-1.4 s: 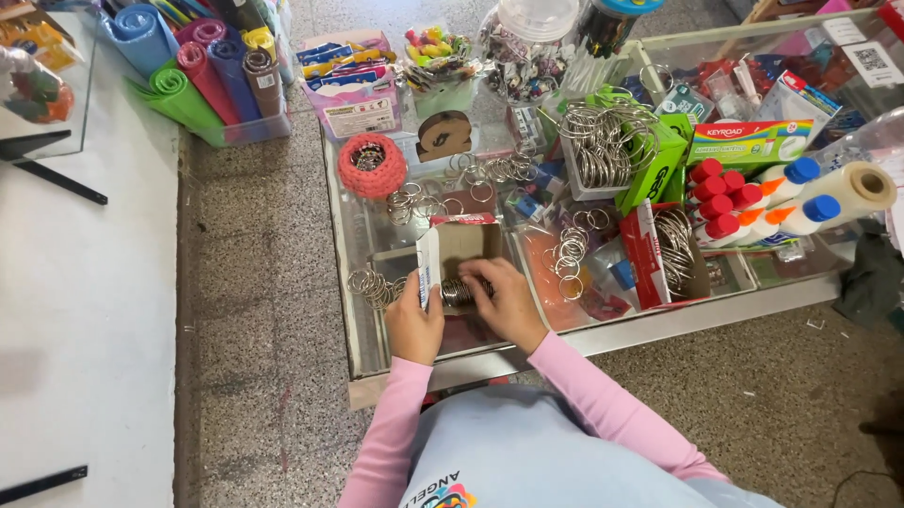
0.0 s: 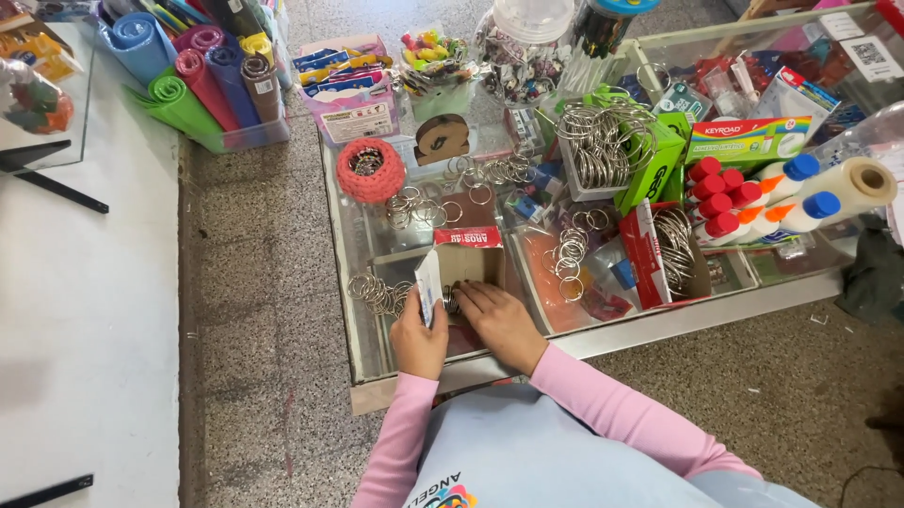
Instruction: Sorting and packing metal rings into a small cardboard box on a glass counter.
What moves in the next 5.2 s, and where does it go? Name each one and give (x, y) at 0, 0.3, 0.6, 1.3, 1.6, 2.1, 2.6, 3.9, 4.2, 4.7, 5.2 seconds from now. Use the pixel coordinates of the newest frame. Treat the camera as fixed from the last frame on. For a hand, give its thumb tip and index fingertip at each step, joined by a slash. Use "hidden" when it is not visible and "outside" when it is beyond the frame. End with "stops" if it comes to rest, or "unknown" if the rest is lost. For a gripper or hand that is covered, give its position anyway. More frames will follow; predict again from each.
left hand: (438, 303)/(422, 286) (436, 296)/(423, 278) (441, 301)/(428, 277) (441, 299)/(428, 277) (438, 299)/(426, 277) (441, 296)/(429, 273) (439, 298)/(426, 276) (444, 297)/(434, 281) stops
right hand: (467, 309)/(456, 294) (452, 331)/(449, 294) (448, 324)/(446, 277) (465, 306)/(459, 284) (449, 315)/(437, 285) (451, 315)/(444, 284) (530, 290)/(508, 253) (459, 314)/(457, 279) (476, 311)/(463, 287) (469, 317)/(460, 282) (452, 336)/(456, 285)

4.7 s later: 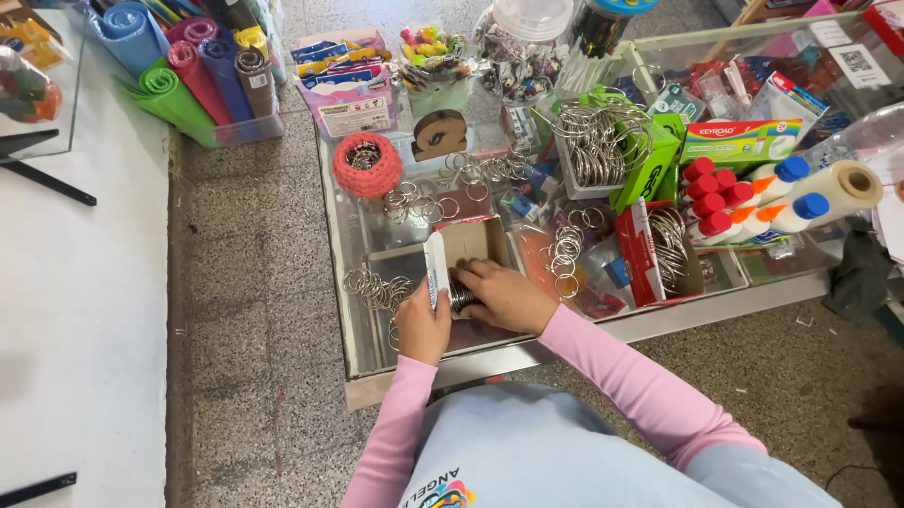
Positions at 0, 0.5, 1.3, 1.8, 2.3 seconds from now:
small open cardboard box with red and white flaps: (469, 262) (471, 264) (471, 265) (506, 266) hidden
left hand: (442, 292)/(433, 272) (444, 292)/(435, 272) (447, 290)/(440, 269) (477, 307)/(478, 304) unknown
right hand: (466, 313)/(458, 277) (449, 332)/(453, 281) (474, 308)/(471, 267) (362, 285)/(349, 287) (373, 295)/(358, 288)

